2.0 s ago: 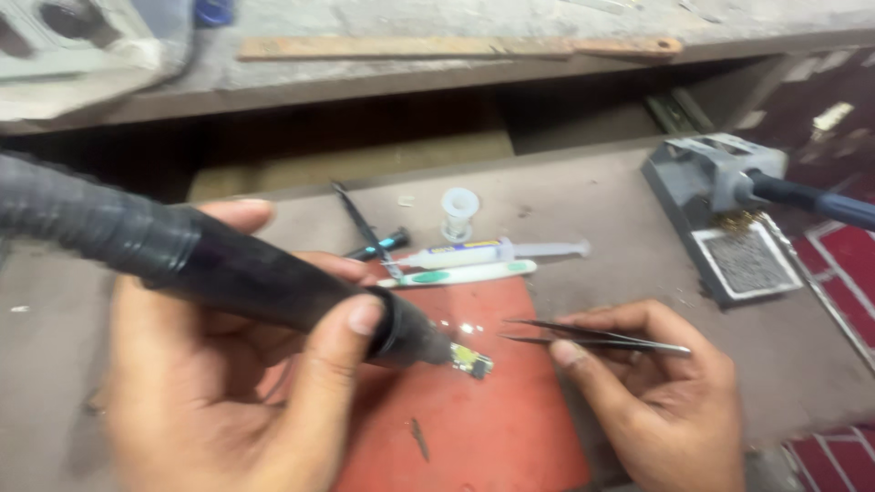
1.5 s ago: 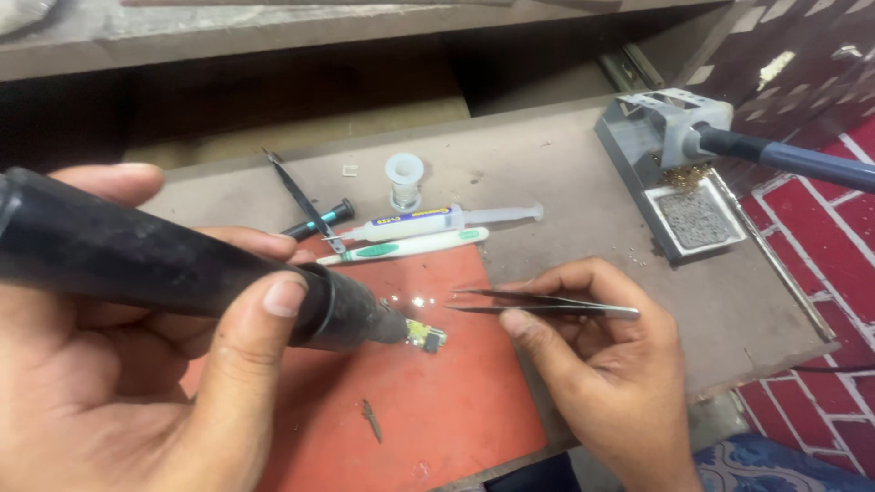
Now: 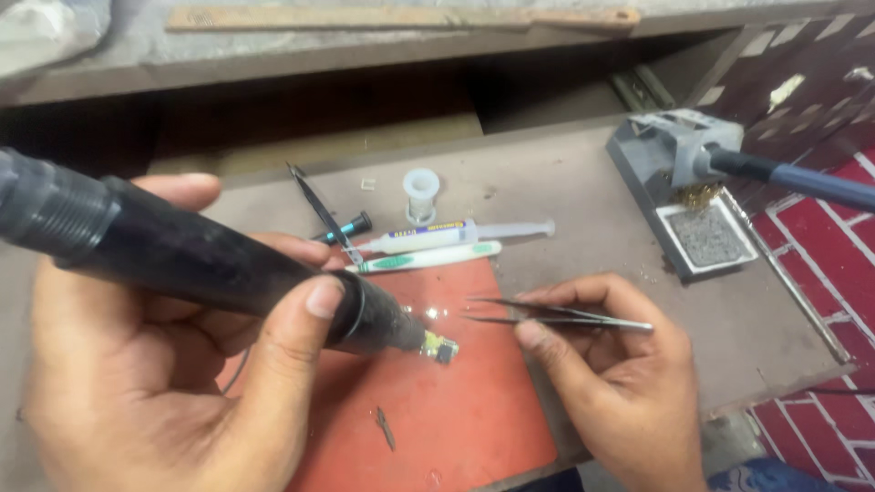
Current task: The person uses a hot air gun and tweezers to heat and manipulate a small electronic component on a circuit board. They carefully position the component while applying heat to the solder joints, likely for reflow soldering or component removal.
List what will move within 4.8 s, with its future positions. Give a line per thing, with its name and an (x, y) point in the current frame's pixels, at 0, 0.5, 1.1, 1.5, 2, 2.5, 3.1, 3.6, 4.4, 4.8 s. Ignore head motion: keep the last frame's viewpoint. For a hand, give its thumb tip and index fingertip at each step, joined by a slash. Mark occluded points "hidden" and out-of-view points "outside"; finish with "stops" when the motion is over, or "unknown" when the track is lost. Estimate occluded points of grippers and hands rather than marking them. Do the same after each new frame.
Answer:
black hot air gun: (226, 269) (250, 275) (257, 273) (222, 270) (222, 264) stops
metal tweezers: (561, 316) (554, 312) (555, 313) (564, 318) (559, 331) (550, 341) (550, 345) (539, 343) (521, 345) (523, 341)
left hand: (310, 279)/(187, 186) (309, 272)/(215, 193) (326, 262)/(210, 178) (304, 277)/(182, 181) (300, 275)/(186, 180) (309, 260)/(180, 168) (320, 262)/(190, 171) (321, 272)/(193, 174) (314, 268)/(188, 172) (311, 265)/(185, 169)
right hand: (529, 332)/(537, 303) (525, 324)/(532, 298) (527, 326)/(537, 299) (529, 331)/(540, 302) (522, 341)/(529, 311) (513, 352)/(520, 327) (509, 350)/(515, 324) (501, 350)/(506, 322) (492, 356)/(493, 333) (491, 352)/(493, 327)

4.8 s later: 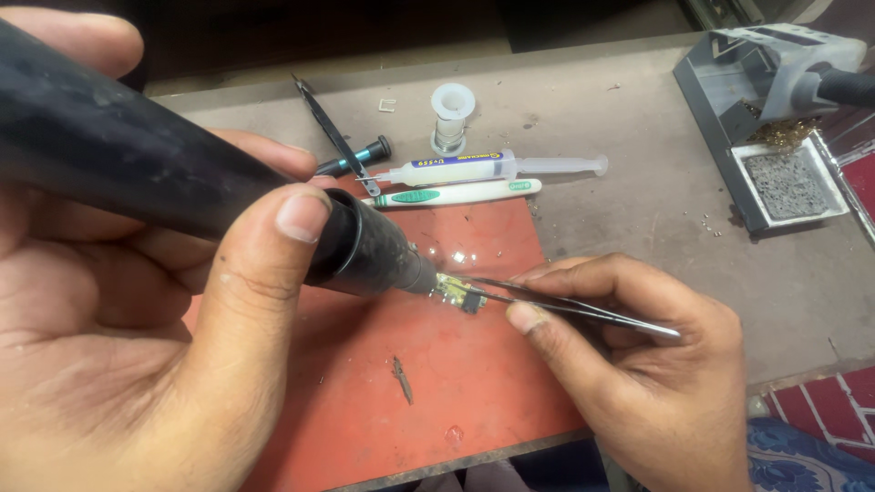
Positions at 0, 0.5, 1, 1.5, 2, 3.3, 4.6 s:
right hand: (527, 317)/(531, 287) (519, 323)/(522, 297) stops

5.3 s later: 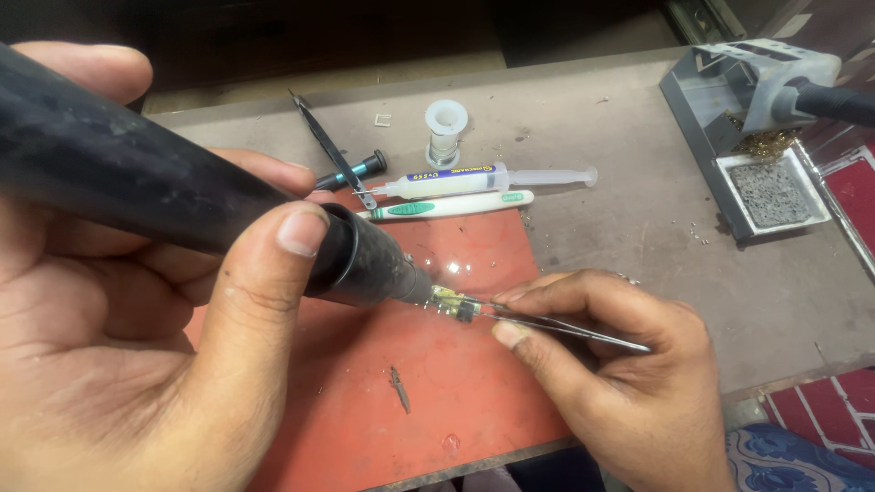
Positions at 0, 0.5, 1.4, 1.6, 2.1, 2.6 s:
right hand: (511, 334)/(510, 309) (511, 334)/(514, 308) (513, 327)/(518, 302) (515, 326)/(522, 304) stops

